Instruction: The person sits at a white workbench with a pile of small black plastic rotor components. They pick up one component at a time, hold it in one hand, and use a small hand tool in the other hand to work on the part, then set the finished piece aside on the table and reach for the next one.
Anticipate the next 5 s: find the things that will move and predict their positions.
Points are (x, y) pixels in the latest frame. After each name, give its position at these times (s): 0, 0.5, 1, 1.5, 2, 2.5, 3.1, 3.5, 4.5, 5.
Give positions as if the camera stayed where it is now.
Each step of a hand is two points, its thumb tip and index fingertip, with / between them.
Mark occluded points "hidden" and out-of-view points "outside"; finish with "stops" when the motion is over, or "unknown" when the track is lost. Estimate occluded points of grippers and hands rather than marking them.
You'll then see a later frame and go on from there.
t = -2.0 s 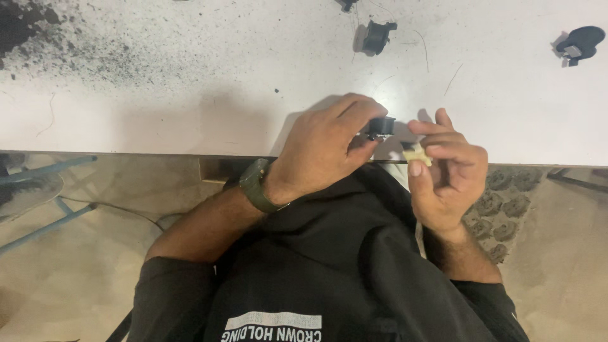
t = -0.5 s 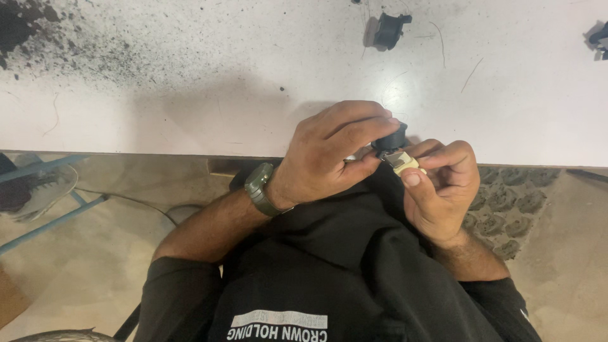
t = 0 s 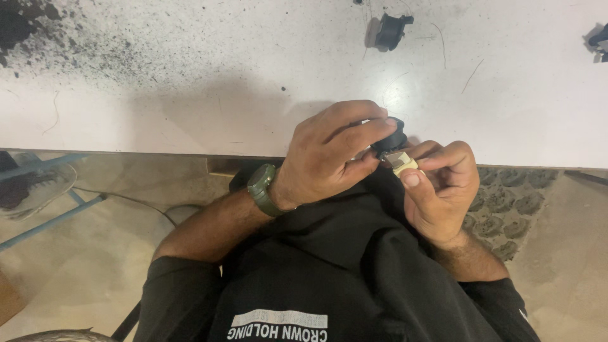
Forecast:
small snips with yellow grip: (402, 163) (399, 166) (409, 176) (404, 172) (404, 171) (404, 170) (405, 174) (404, 175) (403, 168) (412, 173)
left hand: (381, 151)/(390, 124) (382, 150)/(390, 123) (377, 154)/(396, 125) (377, 156)/(396, 127) (376, 153)/(396, 126) (376, 155)/(397, 127) (379, 159)/(396, 129) (379, 161)/(397, 130) (381, 164)/(397, 131) (383, 165)/(395, 129)
right hand: (410, 172)/(426, 169) (405, 172)/(424, 165) (405, 180)/(427, 176) (400, 179)/(420, 172) (402, 174)/(418, 169) (403, 176)/(422, 170) (399, 180)/(421, 175) (396, 180)/(417, 176) (410, 172)/(420, 162) (421, 177)/(432, 166)

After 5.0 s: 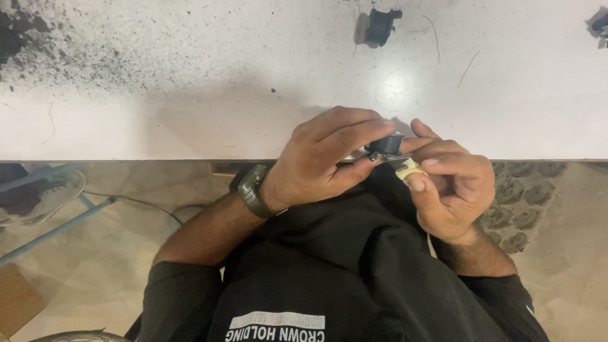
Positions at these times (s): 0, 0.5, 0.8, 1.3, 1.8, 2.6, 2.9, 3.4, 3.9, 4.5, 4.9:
black plastic rotor component: (385, 144) (393, 143) (451, 97) (535, 51) stops
small snips with yellow grip: (409, 170) (413, 118) (481, 79) (516, 88) (387, 97) (421, 122) (392, 151) (388, 152) (387, 154) (382, 154) (380, 150)
black plastic rotor component: (380, 28) (380, 28) (380, 28) (380, 43) (366, 119) (374, 116) stops
left hand: (378, 162)/(387, 127) (387, 167)/(392, 124) (385, 138)/(392, 89) (377, 61)/(373, 31) (357, 138)/(369, 100) (364, 150)/(353, 124) (363, 137)/(361, 126) (365, 142)/(363, 135) (358, 134)/(355, 130) (356, 137)/(357, 131) (351, 138)/(354, 132)
right hand: (418, 174)/(428, 162) (396, 169)/(411, 133) (447, 107)/(470, 93) (499, 102)/(503, 91) (367, 135)/(378, 106) (396, 136)/(410, 126) (382, 145)/(393, 141) (379, 144)/(388, 142) (378, 145)/(387, 144) (376, 150)/(386, 152) (377, 142)/(383, 149)

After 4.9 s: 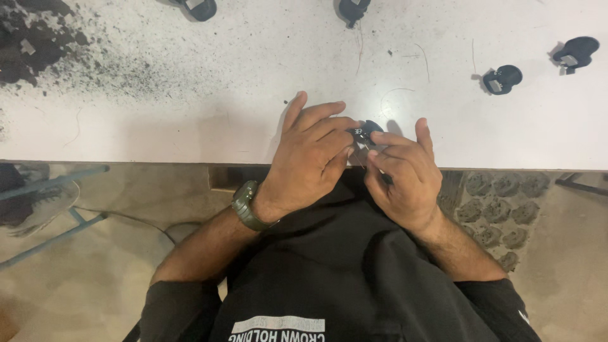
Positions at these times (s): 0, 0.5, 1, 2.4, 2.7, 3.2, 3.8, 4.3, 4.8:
small snips with yellow grip: (374, 162) (389, 112) (385, 125) stops
black plastic rotor component: (367, 133) (364, 130) (362, 139) (355, 145) (357, 143) stops
left hand: (348, 151)/(351, 146) (356, 147)/(357, 116) (355, 121)/(349, 118) (340, 157)/(335, 140) (344, 148)/(344, 122) (354, 139)/(353, 132) (345, 144)/(346, 141) (347, 141)/(348, 135) (342, 140)/(344, 135)
right hand: (372, 156)/(377, 161) (371, 149)/(382, 122) (360, 152)/(375, 135) (354, 158)/(371, 141) (355, 156)/(372, 140) (356, 156)/(372, 140) (356, 155)/(376, 138) (355, 157)/(373, 140) (358, 157)/(378, 142)

